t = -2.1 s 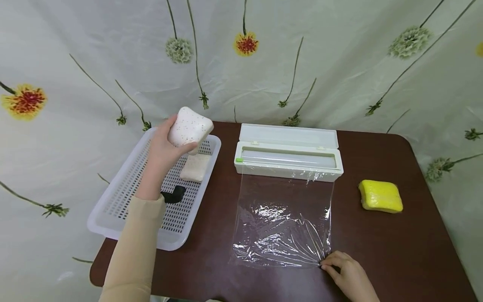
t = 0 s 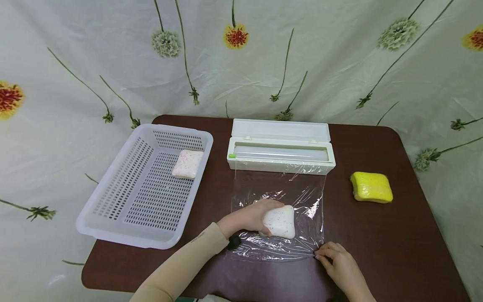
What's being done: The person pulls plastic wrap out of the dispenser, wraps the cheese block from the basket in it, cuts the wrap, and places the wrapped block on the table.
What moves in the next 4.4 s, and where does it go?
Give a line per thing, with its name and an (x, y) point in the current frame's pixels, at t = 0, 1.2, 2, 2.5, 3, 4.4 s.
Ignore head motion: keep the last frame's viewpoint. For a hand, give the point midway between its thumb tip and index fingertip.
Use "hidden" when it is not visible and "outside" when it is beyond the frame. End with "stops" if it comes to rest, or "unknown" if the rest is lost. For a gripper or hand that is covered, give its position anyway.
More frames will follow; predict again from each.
clear plastic wrap sheet: (278, 216) (278, 217) (278, 215) (278, 211) stops
left hand: (268, 220) (238, 244) (226, 251) (227, 241) (231, 222) (230, 223)
right hand: (306, 255) (306, 255) (306, 256) (311, 249) (314, 235) (308, 231)

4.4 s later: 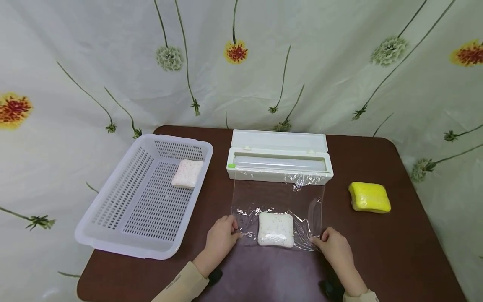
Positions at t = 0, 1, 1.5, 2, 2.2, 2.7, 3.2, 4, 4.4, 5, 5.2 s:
white speckled cheese block: (275, 230) (275, 230) (275, 230) (275, 230) (275, 230) (277, 225) (277, 208) (277, 196) (276, 193) stops
clear plastic wrap sheet: (277, 216) (276, 216) (276, 217) (276, 217) (276, 217) (277, 213) (276, 205) (275, 197) (275, 195) stops
left hand: (229, 232) (233, 241) (229, 242) (230, 237) (231, 237) (230, 228) (231, 203) (233, 186) (233, 183) (233, 180) (231, 179)
right hand: (307, 240) (298, 251) (299, 249) (301, 248) (302, 247) (306, 238) (305, 215) (302, 195) (302, 190) (302, 186) (305, 184)

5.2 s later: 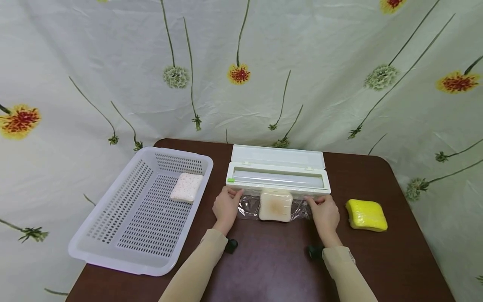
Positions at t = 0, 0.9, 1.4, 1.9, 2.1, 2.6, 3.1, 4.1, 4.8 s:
green slide cutter: (231, 180) (231, 180) (231, 180) (231, 180) (231, 180) (231, 180) (231, 181) (253, 181) (286, 185)
left hand: (229, 192) (228, 181) (226, 179) (229, 177) (232, 178) stops
right hand: (303, 199) (309, 188) (309, 188) (277, 174) (256, 173) (227, 180) (224, 181) (245, 182) (278, 186)

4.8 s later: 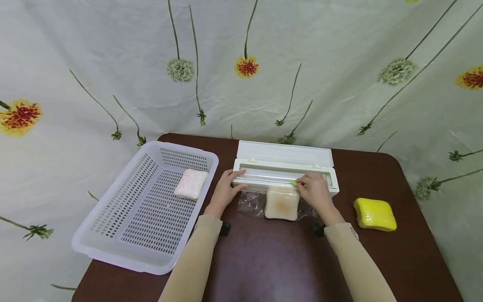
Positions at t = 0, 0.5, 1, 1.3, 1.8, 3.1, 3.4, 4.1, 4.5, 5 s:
green slide cutter: (294, 183) (313, 185) (324, 186) (331, 186) stops
left hand: (237, 178) (237, 177) (236, 178) (233, 177) (227, 175) (234, 193) (232, 195) stops
right hand: (286, 184) (302, 186) unknown

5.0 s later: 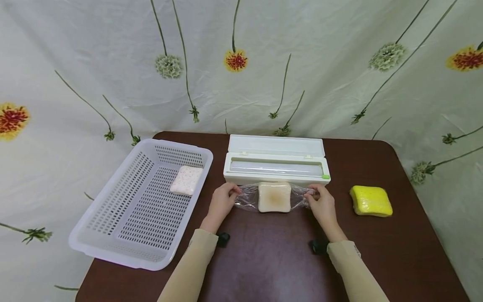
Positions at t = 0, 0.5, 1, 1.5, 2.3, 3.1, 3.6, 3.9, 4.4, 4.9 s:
white speckled cheese block: (275, 197) (276, 197) (277, 203) (278, 218) (277, 221) (277, 224) stops
clear plastic wrap sheet: (274, 197) (274, 198) (275, 203) (277, 218) (277, 221) stops
left hand: (230, 193) (232, 191) (231, 195) (233, 206) (239, 205) (260, 235) (268, 248) (269, 246) (267, 242) (265, 237)
right hand: (297, 191) (296, 195) (300, 201) (302, 219) (298, 234) (279, 250) (274, 251) (272, 246) stops

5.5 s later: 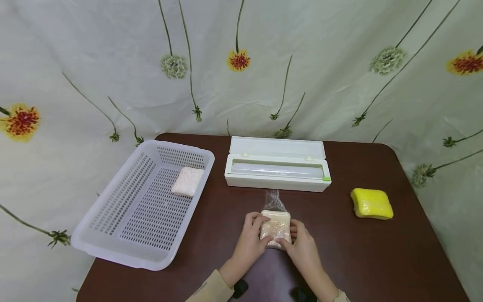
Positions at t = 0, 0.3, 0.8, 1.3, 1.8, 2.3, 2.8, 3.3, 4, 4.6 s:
left hand: (262, 229) (256, 225) (254, 218) (254, 201) (257, 201) (261, 205) (262, 218) (258, 216) (255, 211) (258, 211)
right hand: (275, 230) (274, 229) (275, 225) (274, 205) (271, 205) (270, 210) (274, 215) (270, 225) (262, 234) (263, 248)

